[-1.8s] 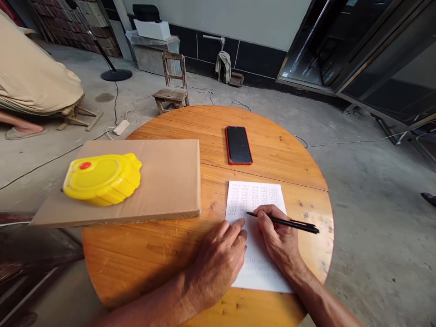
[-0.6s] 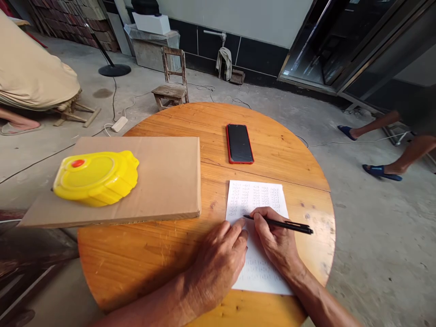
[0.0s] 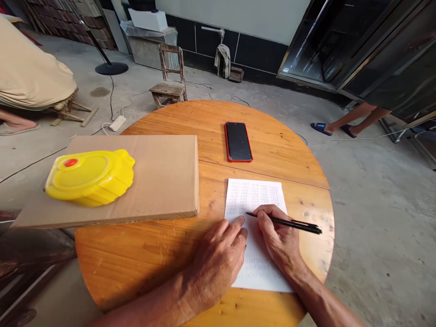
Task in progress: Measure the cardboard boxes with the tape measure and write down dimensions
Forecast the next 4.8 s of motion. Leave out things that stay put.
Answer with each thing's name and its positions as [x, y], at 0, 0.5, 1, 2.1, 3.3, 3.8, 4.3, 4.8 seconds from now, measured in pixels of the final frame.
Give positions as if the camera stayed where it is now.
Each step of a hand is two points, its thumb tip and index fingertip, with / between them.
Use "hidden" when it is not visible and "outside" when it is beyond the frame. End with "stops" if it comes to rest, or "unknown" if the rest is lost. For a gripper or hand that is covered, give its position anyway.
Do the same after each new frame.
black pen: [284, 223] [279, 223] [279, 221] [281, 220] [299, 222] [334, 251] [327, 297] [293, 246]
left hand: [241, 243]/[249, 232] [241, 242]/[249, 232] [242, 242]/[249, 232] [240, 242]/[249, 231] [241, 242]/[250, 232] [237, 259]/[245, 242] [229, 277]/[240, 260] [232, 276]/[240, 259]
right hand: [260, 211]/[255, 218] [257, 212]/[252, 217] [257, 212]/[252, 218] [260, 211]/[254, 217] [273, 206]/[267, 208] [294, 221]/[282, 205] [291, 251]/[283, 231] [287, 226]/[270, 206]

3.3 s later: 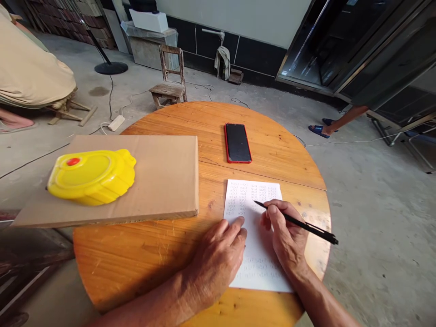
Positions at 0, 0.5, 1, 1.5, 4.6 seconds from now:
black pen: [296, 222] [330, 249] [322, 295] [291, 246] hidden
left hand: [239, 242]/[248, 233] [235, 258]/[243, 242] [227, 277]/[238, 260] [230, 276]/[238, 259] [191, 311]/[198, 283]
right hand: [271, 206]/[265, 208] [291, 221]/[280, 205] [289, 251]/[280, 231] [285, 226]/[268, 207] outside

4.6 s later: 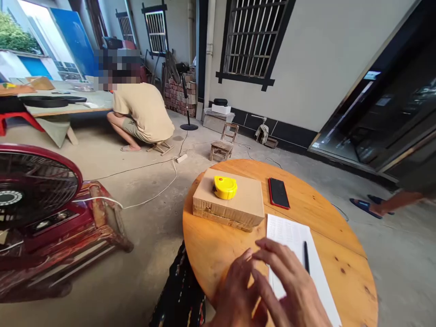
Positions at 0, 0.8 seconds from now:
yellow tape measure: [225, 187] [292, 214]
left hand: [253, 287]/[260, 268] [195, 211]/[195, 198]
right hand: [257, 270]/[251, 258] [299, 206]/[287, 201]

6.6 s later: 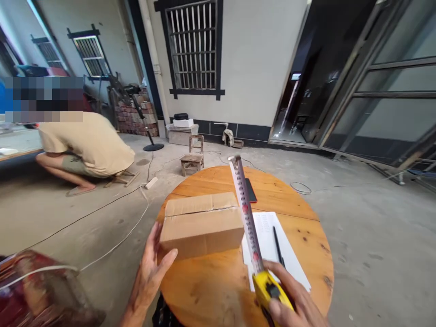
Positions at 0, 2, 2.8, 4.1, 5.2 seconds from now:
black pen: [278, 248] [278, 248] [278, 248] [313, 231] [277, 229]
yellow tape measure: [272, 295] outside [192, 211] [194, 203] [194, 203]
brown cardboard box: [202, 224] [201, 224] [193, 214] [194, 206] [194, 206]
left hand: [174, 245]/[161, 224] [152, 261]/[151, 248] [182, 241]/[185, 228] [269, 272]/[275, 264] [267, 262]/[267, 257]
right hand: [267, 281]/[258, 254] outside [188, 223]/[190, 200] [298, 234]/[296, 239] [266, 234]/[263, 237]

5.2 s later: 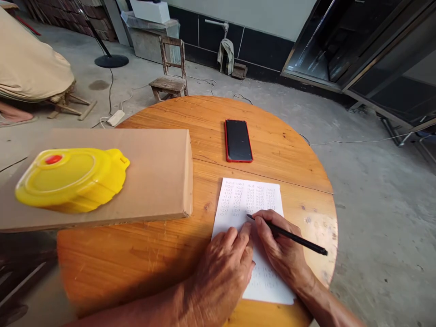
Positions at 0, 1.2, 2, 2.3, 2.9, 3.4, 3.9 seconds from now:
left hand: [250, 256]/[252, 246] [251, 257]/[255, 241] [250, 256]/[254, 243] [250, 255]/[255, 240] stops

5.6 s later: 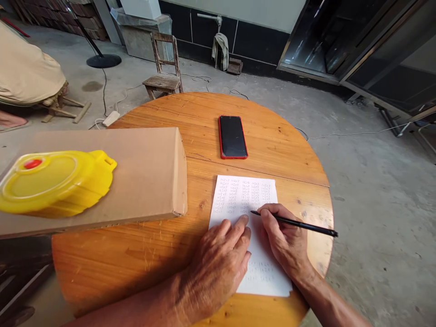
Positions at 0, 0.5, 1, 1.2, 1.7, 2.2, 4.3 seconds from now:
black pen: [294, 223] [288, 223] [289, 222] [289, 222] [313, 222] [270, 243] hidden
brown cardboard box: [94, 181] [94, 181] [94, 181] [94, 181] [94, 181] [94, 181] [128, 238]
left hand: [245, 248]/[252, 231] [245, 247]/[252, 231] [245, 248]/[252, 230] [245, 248]/[252, 230] [246, 249]/[251, 234] [223, 278]/[233, 255] [33, 307]/[60, 255]
right hand: [264, 210]/[259, 216] [260, 212]/[255, 216] [261, 211]/[256, 217] [260, 211]/[256, 217] [281, 202]/[275, 199] [287, 250]/[268, 229] unknown

